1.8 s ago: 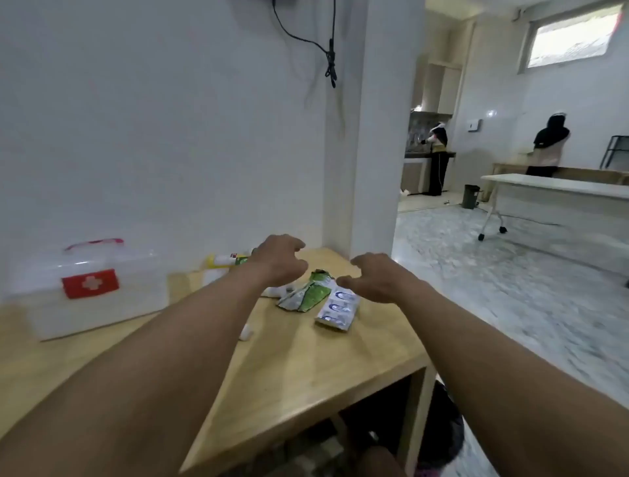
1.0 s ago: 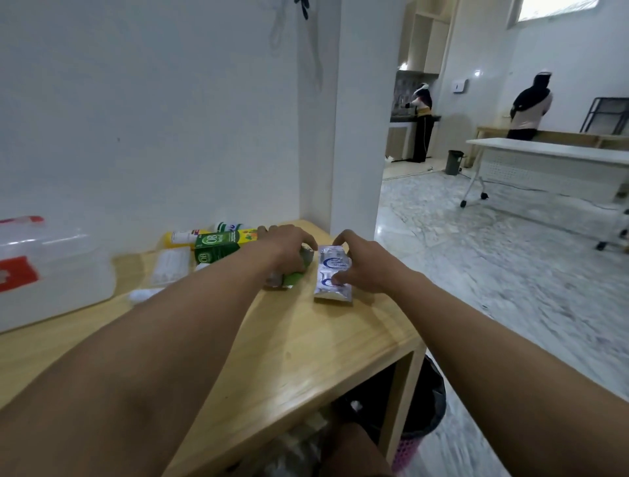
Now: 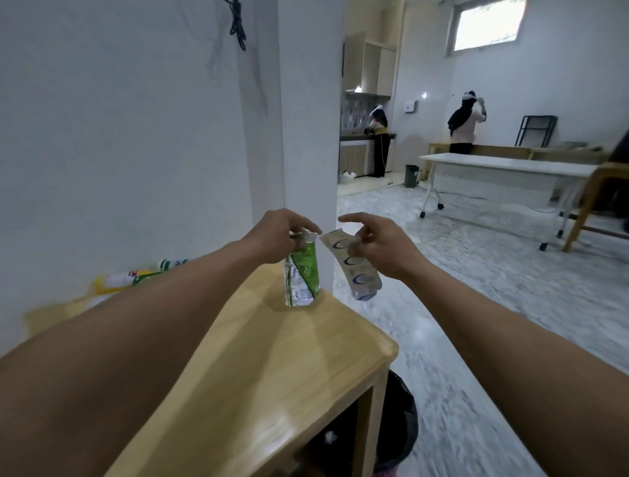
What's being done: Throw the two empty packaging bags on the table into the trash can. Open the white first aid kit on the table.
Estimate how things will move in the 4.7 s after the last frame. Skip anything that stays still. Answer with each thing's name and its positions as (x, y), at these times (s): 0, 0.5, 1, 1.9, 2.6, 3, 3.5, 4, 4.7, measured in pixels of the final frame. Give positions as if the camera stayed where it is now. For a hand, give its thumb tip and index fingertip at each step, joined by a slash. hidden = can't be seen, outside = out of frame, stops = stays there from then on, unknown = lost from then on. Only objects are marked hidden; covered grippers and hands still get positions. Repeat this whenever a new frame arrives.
green and silver empty packet: (302, 271) (350, 257) (357, 289) hidden hidden hidden hidden hidden hidden
silver and blue empty packet: (354, 266) (390, 260) (392, 308) hidden hidden hidden hidden hidden hidden
left hand: (300, 245)/(319, 232) (350, 237)/(362, 225) (364, 275)/(374, 267) (356, 278)/(351, 262) (142, 232)/(126, 203) outside outside outside outside
right hand: (354, 249)/(340, 219) (397, 249)/(386, 220) (397, 301)/(390, 284) (378, 278)/(384, 268) (207, 227)/(234, 208) outside/(27, 211) outside outside outside

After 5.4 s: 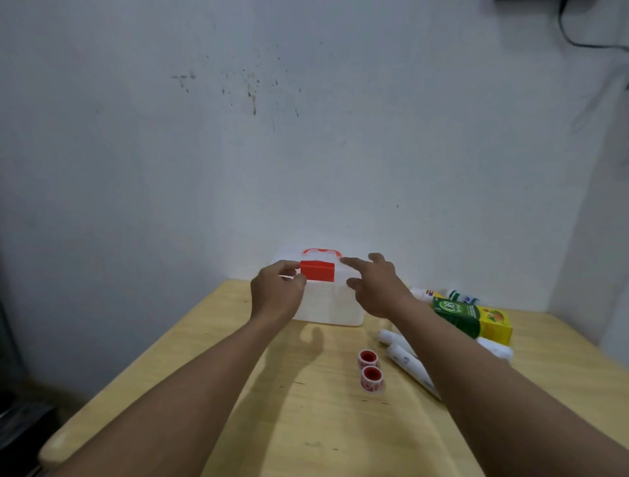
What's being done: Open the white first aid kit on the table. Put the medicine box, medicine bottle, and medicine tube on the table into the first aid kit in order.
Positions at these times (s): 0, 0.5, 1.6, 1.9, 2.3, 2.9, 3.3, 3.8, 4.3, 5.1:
green and yellow medicine box: (473, 321) (473, 321) (473, 321) (473, 321) (473, 321) (473, 321) (461, 320) (470, 317) (401, 256) (342, 290)
left hand: (301, 274)/(303, 266) (299, 262)/(269, 259) (288, 234)/(275, 206) (288, 243)/(277, 214) (295, 255)/(277, 239) (328, 279)/(315, 259) (325, 284)/(317, 270) (310, 277)/(305, 262) (298, 277)/(294, 263) (295, 282)/(296, 269)
right hand: (353, 279)/(343, 254) (350, 279)/(369, 255) (367, 253)/(382, 225) (363, 264)/(377, 233) (353, 264)/(377, 236) (413, 279)/(412, 261) (487, 336)/(472, 315) (481, 320)/(488, 295) (415, 257)/(417, 233) (347, 291)/(351, 276)

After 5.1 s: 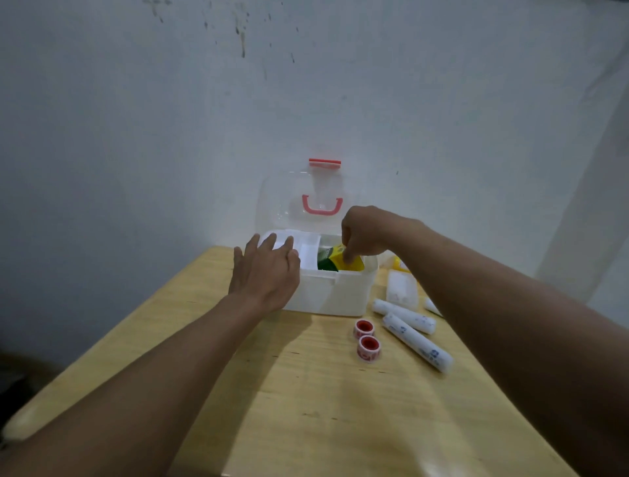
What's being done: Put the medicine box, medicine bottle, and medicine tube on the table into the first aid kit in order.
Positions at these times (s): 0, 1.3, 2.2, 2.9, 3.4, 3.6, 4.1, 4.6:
small clear plastic case: (402, 289) (398, 277) (336, 258) (331, 259) hidden hidden hidden hidden
pair of white rolls with blue print: (411, 330) (411, 330) (411, 330) (411, 330) (411, 330) (411, 330) (411, 330) (451, 313)
left hand: (289, 249)/(289, 236) (295, 248)/(295, 236) (293, 249)/(294, 238) (291, 250)/(293, 238) (291, 249)/(293, 237) (295, 246)/(293, 236) (305, 249)/(303, 240) (294, 244)/(293, 234)
right hand: (343, 260)/(348, 244) (392, 283)/(407, 275) (345, 262)/(345, 248) (350, 257)/(348, 255) (342, 243)/(339, 250) (363, 237)/(355, 240) (411, 307)/(415, 308) (445, 320)/(450, 308)

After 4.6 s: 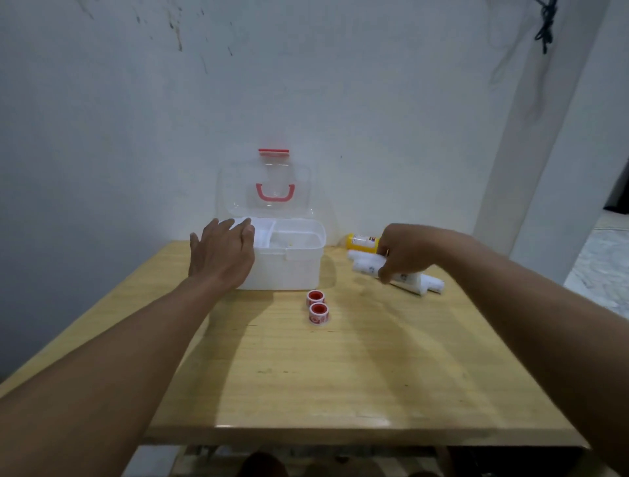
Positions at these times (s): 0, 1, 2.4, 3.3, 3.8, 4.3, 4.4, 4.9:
pair of white rolls with blue print: (387, 274) (301, 240) hidden hidden hidden hidden hidden hidden
pair of white rolls, long and short: (430, 283) (430, 283) (399, 280) (303, 233) hidden hidden hidden hidden
left hand: (245, 228)/(245, 220) (242, 233)/(245, 224) (249, 233)/(249, 227) (241, 232)/(243, 226) (240, 233)/(244, 226) (261, 228)/(260, 220) (262, 229)/(261, 223) (262, 230)/(260, 226)
right hand: (381, 281)/(387, 271) (298, 246)/(294, 233) (387, 287)/(408, 275) (310, 242)/(314, 227) (295, 247)/(290, 248) (328, 210)/(319, 214) (345, 210)/(337, 214) (388, 243)/(385, 235)

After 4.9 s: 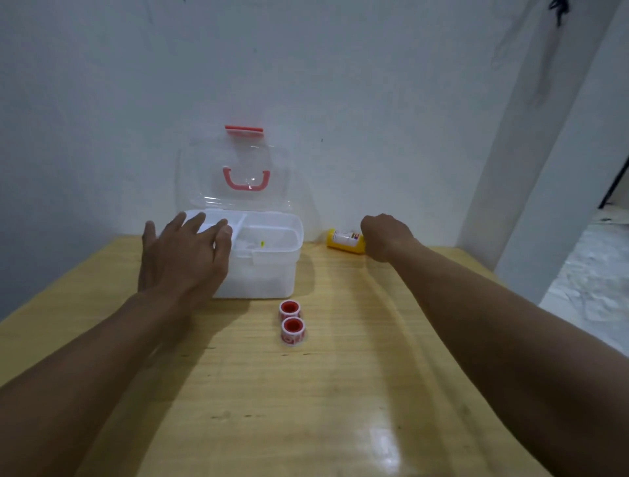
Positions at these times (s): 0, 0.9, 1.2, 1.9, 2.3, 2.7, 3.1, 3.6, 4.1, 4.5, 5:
yellow medicine bottle: (347, 241) (341, 216) (303, 186) (282, 228) (277, 229) stops
white bottle with green label: (387, 245) (387, 245) (387, 245) (387, 245) (387, 245) (387, 242) (388, 239) (356, 209) (284, 199) (279, 232) (279, 232)
left hand: (223, 228)/(223, 221) (209, 224)/(212, 216) (207, 225)/(212, 220) (207, 227)/(216, 225) (219, 225)/(218, 219) (220, 229)/(222, 226) (221, 227)/(220, 220) (211, 228)/(214, 222) (210, 229)/(214, 220) (209, 230)/(214, 221) (203, 227)/(209, 217)
right hand: (374, 242)/(371, 232) (348, 187)/(343, 182) (309, 153)/(304, 145) (283, 208)/(273, 209) (325, 195)/(311, 184) (397, 245)/(403, 240) (405, 240)/(410, 235) (359, 180)/(361, 169) (282, 168)/(281, 153) (277, 224)/(274, 210) (286, 222)/(277, 204)

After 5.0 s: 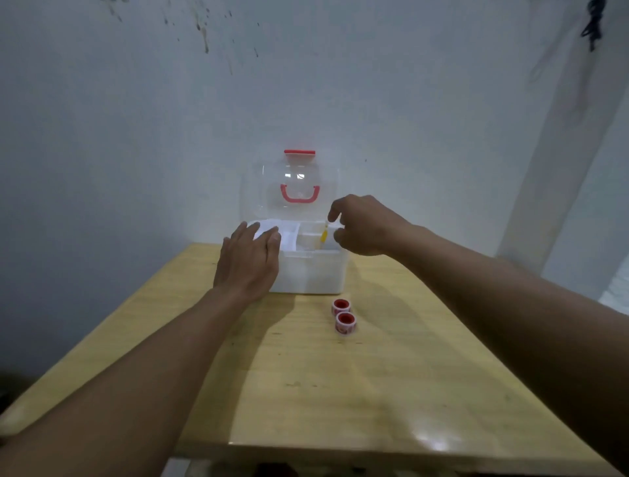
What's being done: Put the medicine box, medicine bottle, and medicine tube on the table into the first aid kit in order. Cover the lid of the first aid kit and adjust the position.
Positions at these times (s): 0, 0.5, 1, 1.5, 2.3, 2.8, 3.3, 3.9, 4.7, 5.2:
pair of red and white tape rolls: (343, 316) (344, 320) (346, 305) (317, 219) (265, 231) stops
left hand: (271, 234)/(272, 227) (270, 243)/(268, 225) (267, 241)/(264, 224) (268, 243)/(259, 229) (272, 246)/(255, 222) (268, 236)/(259, 218) (265, 171)/(255, 149) (239, 197)/(247, 194) (272, 251)/(257, 222) (283, 264)/(258, 222)
right hand: (340, 230)/(331, 215) (330, 324)/(345, 315) (342, 303)/(354, 308) (306, 221)/(314, 217) (266, 231)/(258, 215) (273, 199)/(278, 201) (325, 164)/(334, 153) (341, 213)/(334, 191) (310, 246)/(329, 217) (301, 264)/(328, 219)

